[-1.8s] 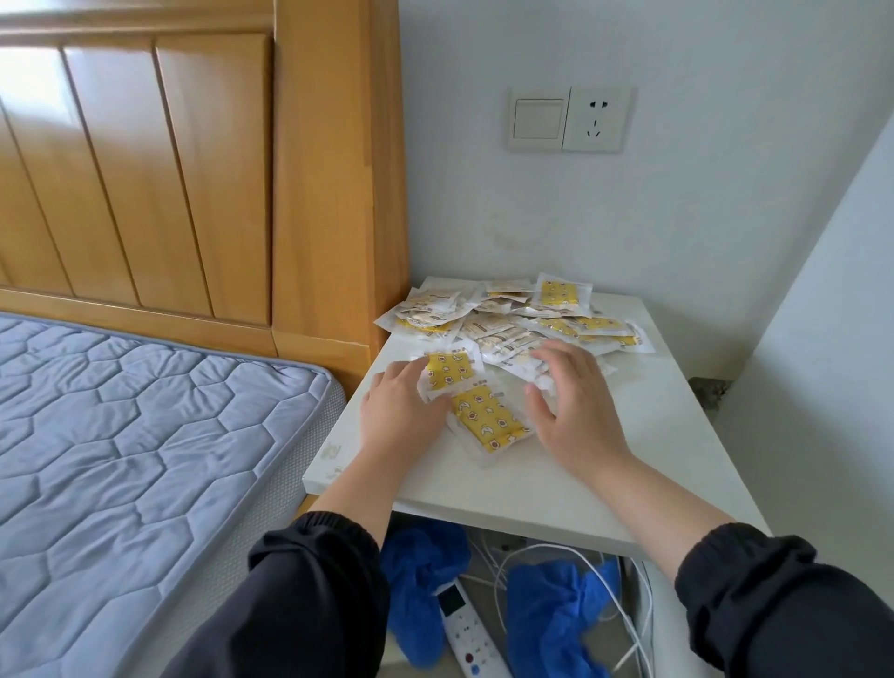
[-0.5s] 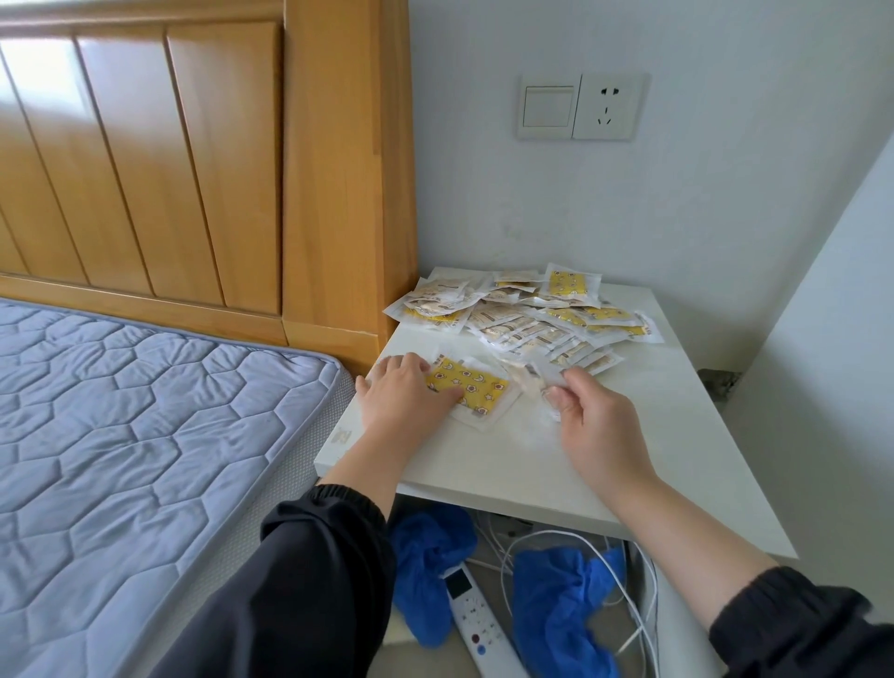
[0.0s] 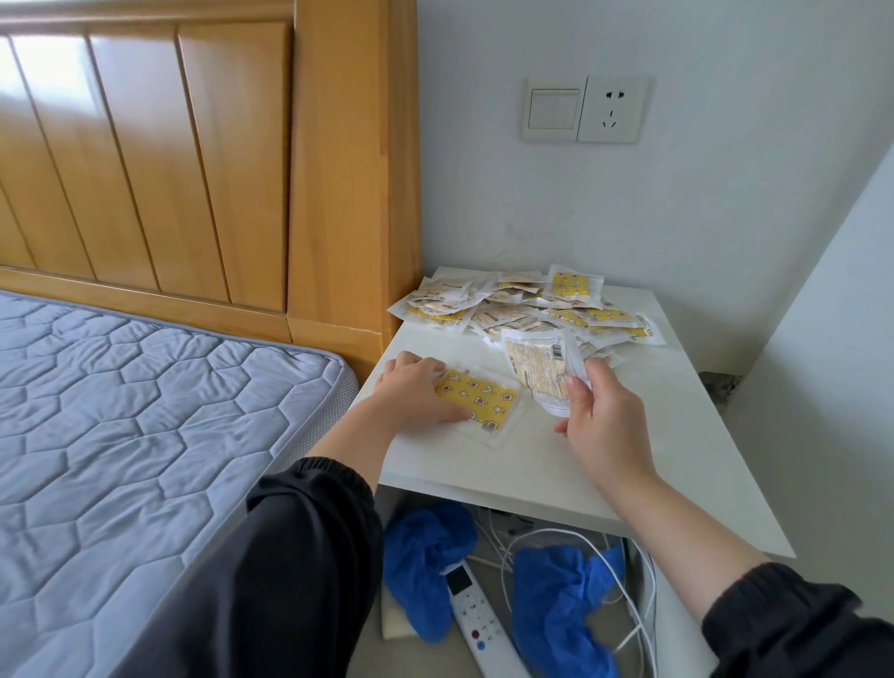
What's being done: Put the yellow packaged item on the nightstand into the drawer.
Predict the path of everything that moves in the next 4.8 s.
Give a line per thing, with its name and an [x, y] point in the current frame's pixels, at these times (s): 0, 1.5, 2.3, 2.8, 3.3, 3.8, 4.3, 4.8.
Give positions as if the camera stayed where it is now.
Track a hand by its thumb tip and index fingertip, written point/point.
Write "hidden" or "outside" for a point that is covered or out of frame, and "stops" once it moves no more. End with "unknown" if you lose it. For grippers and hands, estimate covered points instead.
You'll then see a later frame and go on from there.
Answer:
stack of yellow packets: [475, 397] [491, 389] [514, 381] [466, 345] [404, 336] stops
stack of yellow packets: [444, 299] [444, 299] [444, 299] [444, 299] [444, 299] [433, 294] [428, 292] [434, 301]
left hand: [471, 407]/[442, 360] [478, 368]/[479, 364] [511, 374]/[510, 359] [458, 338]/[467, 332] [396, 344]/[402, 330] stops
right hand: [571, 376]/[568, 387] [555, 392]/[525, 388] [541, 382]/[548, 388] [570, 367]/[564, 391] [523, 287]/[522, 273] [430, 287]/[448, 268] [433, 314]/[442, 290] [430, 311]/[430, 298]

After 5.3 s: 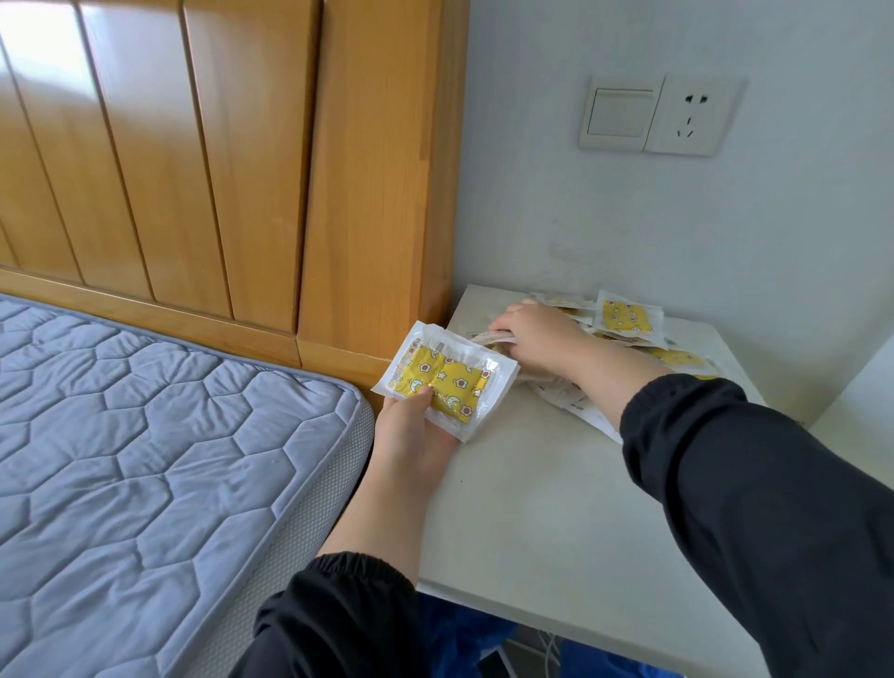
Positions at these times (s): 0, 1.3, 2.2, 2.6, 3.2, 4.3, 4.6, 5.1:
stack of yellow packets: [444, 380] [441, 376] [620, 486] [630, 490] [640, 502] [625, 484] [623, 499] outside
stack of yellow packets: [499, 343] [516, 347] [714, 464] [717, 489] [719, 512] [747, 487] [757, 477] outside
left hand: [434, 389]/[433, 366] [430, 386]/[437, 369] [556, 473]/[581, 443] [557, 472]/[581, 442] [568, 482]/[592, 452] [559, 468]/[576, 436] [560, 480]/[564, 442] [655, 648]/[654, 611]
right hand: [505, 341]/[488, 337] [530, 367]/[510, 348] [701, 477]/[704, 447] [697, 501]/[705, 442] [736, 493]/[715, 473] [763, 491]/[759, 478] [742, 490]/[778, 474] outside/[816, 666]

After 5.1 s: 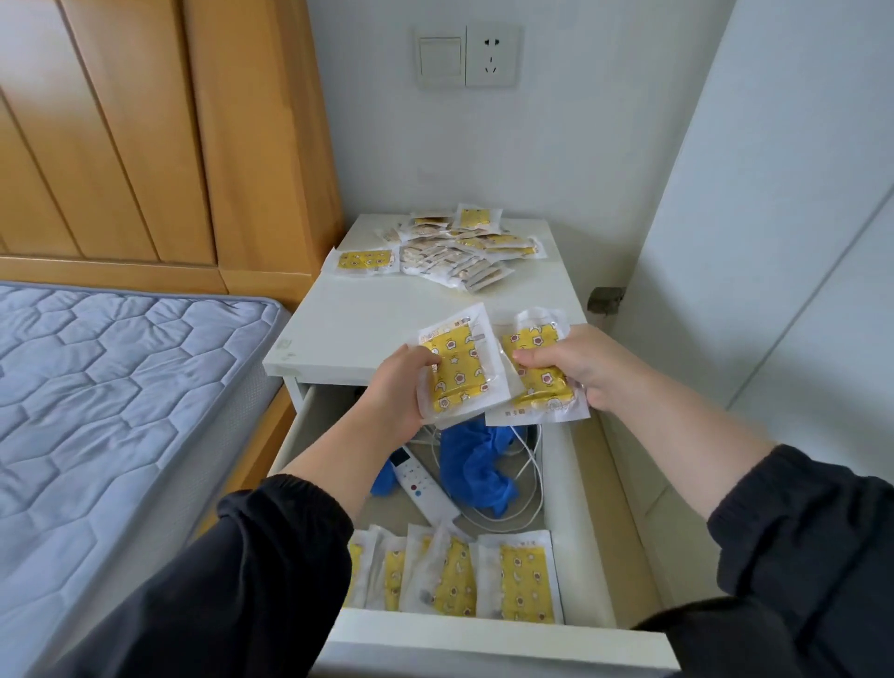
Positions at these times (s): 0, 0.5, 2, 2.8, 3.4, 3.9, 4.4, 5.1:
stack of yellow packets: [458, 366] [410, 463] [324, 593] [326, 577] stops
stack of yellow packets: [538, 368] [517, 454] [470, 480] [474, 474] [485, 451] [496, 447] [463, 449] [377, 475]
blue cloth: [384, 479] [384, 479] [384, 479] [373, 443] [394, 436] [424, 432] [403, 442] [390, 420]
cream rectangular block: hidden hidden [345, 488] [361, 478] [373, 471] hidden hidden hidden
left hand: [440, 363]/[447, 353] [410, 452]/[406, 431] [355, 595]/[398, 533] [376, 503]/[357, 467] [371, 448]/[370, 449] [408, 445]/[409, 435] [380, 452]/[367, 450] [346, 483]/[343, 463]
right hand: [509, 363]/[516, 353] [495, 452]/[499, 435] [455, 479]/[454, 465] [457, 472]/[459, 458] [466, 447]/[469, 435] [476, 440]/[482, 428] [449, 442]/[449, 437] [368, 458]/[381, 457]

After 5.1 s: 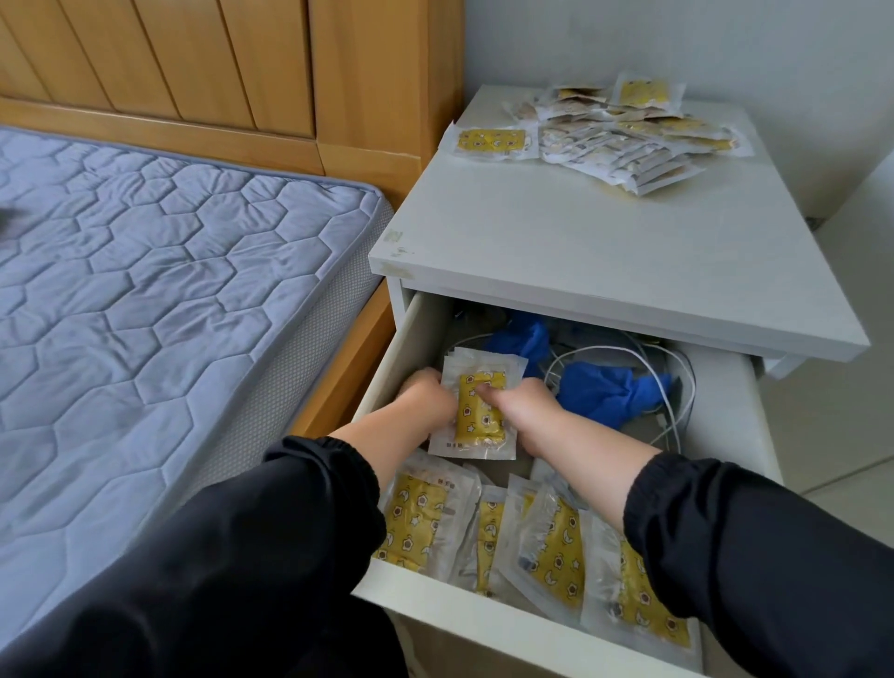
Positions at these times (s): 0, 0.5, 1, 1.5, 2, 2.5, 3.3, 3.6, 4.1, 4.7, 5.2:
stack of yellow packets: [478, 405] [466, 409] [465, 405] [465, 415] [468, 424] stops
blue cloth: [520, 343] [520, 343] [520, 343] [502, 358] [510, 353] [527, 334] [542, 335] stops
blue cloth: [608, 391] [608, 391] [608, 391] [608, 391] [608, 391] [582, 428] [619, 377] stops
white remote control: [547, 451] [547, 451] [547, 451] [547, 451] [547, 451] [547, 451] [552, 460] [548, 466] [523, 356] [506, 345] [508, 345]
white cable: [661, 391] [661, 391] [661, 391] [661, 391] [661, 391] [661, 391] [661, 391] [661, 391] [661, 391] [661, 391] [617, 475]
left hand: [444, 408]/[439, 384] [438, 398]/[433, 379] [443, 428]/[443, 392] [454, 438]/[463, 396] [477, 445]/[473, 379] [474, 446]/[467, 384] [472, 456]/[473, 385] [468, 458]/[467, 391] [462, 457]/[462, 394] [464, 457]/[469, 394] [461, 467]/[467, 401]
right hand: [471, 385]/[483, 386] [470, 398]/[485, 402] [469, 432]/[482, 441] [517, 411]/[505, 383] [532, 371]/[517, 368] [548, 355]/[552, 346] [556, 430]/[537, 427] [587, 453]/[571, 452] [533, 380]/[539, 354] [536, 355]/[521, 348] [572, 423]/[566, 424]

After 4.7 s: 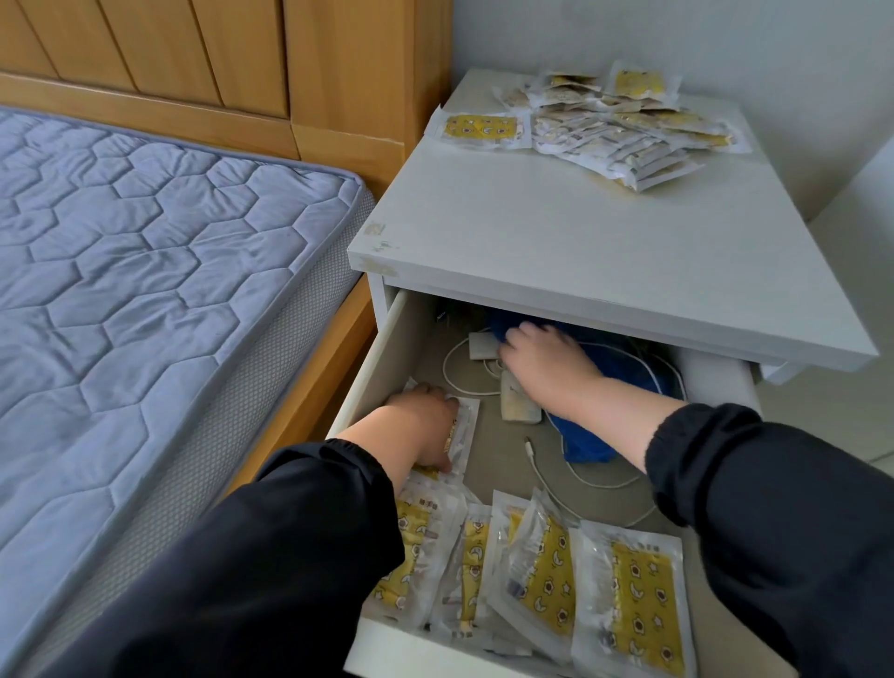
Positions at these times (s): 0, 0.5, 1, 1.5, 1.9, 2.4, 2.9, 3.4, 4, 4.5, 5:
white cable: [601, 485] [607, 483] [668, 395] stops
yellow packet: [481, 127] [481, 127] [481, 127] [481, 127] [481, 127] [481, 127] [495, 158] [510, 169] [509, 167] [498, 169] [490, 145]
bunch of yellow packets: hidden [648, 118] [648, 118] [648, 118] [648, 118] [648, 118] [647, 127] [632, 132] [652, 70] [537, 135] [509, 131]
left hand: [450, 464]/[455, 396] [446, 475]/[452, 404] [528, 430]/[524, 368] [589, 199]/[588, 189] [539, 176]/[513, 127] [524, 157]/[513, 131] [548, 145]/[525, 142] [534, 166]/[520, 108] [502, 144]/[492, 121] [472, 85]/[528, 107] [503, 122]/[505, 116]
right hand: [526, 357]/[510, 349] [561, 428]/[555, 428] [569, 403]/[579, 405] [686, 226]/[672, 217] [636, 180]/[672, 133] [677, 116]/[703, 99] [642, 130]/[649, 137] [633, 142]/[639, 146] [682, 99]/[686, 86] [594, 144]/[566, 122] [606, 123]/[601, 97]

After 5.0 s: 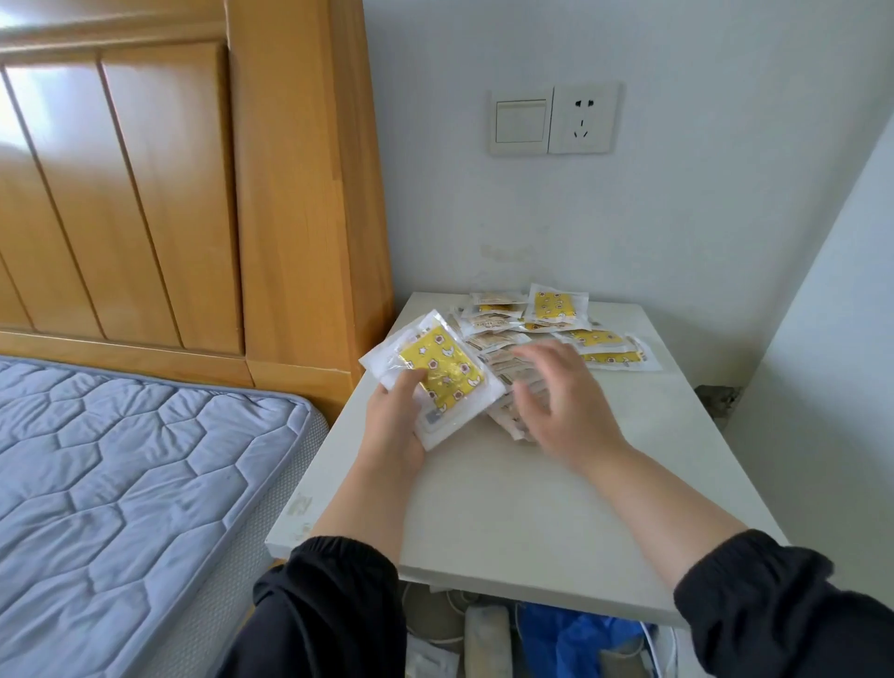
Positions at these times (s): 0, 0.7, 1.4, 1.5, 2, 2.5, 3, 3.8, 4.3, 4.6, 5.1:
bunch of yellow packets: [439, 373] [448, 370] [455, 372] [455, 372] [465, 378] [451, 395] [449, 399] [420, 378] [430, 376] stops
bunch of yellow packets: [606, 347] [582, 358] [590, 374] [596, 376] [602, 323] [493, 373] [466, 367] [404, 359] [416, 358] stops
bunch of white-backed packets: [511, 366] [511, 366] [511, 366] [511, 366] [511, 366] hidden hidden [503, 381] [514, 382] [521, 380] [523, 387]
left hand: [430, 372]/[432, 364] [450, 362]/[452, 360] [457, 366]/[455, 359] [458, 366]/[453, 358] [467, 368]/[461, 353] [438, 345]/[467, 351] [474, 367]/[467, 350] [414, 351]/[424, 349] [426, 350]/[428, 348] stops
right hand: [518, 377]/[512, 348] [585, 353]/[577, 357] [567, 366]/[620, 362] [566, 366]/[619, 377] [613, 306]/[609, 316] [508, 346]/[525, 371] [496, 358]/[493, 334] [489, 389]/[514, 380] [515, 399]/[511, 360] [527, 380]/[521, 379] [513, 420]/[509, 372]

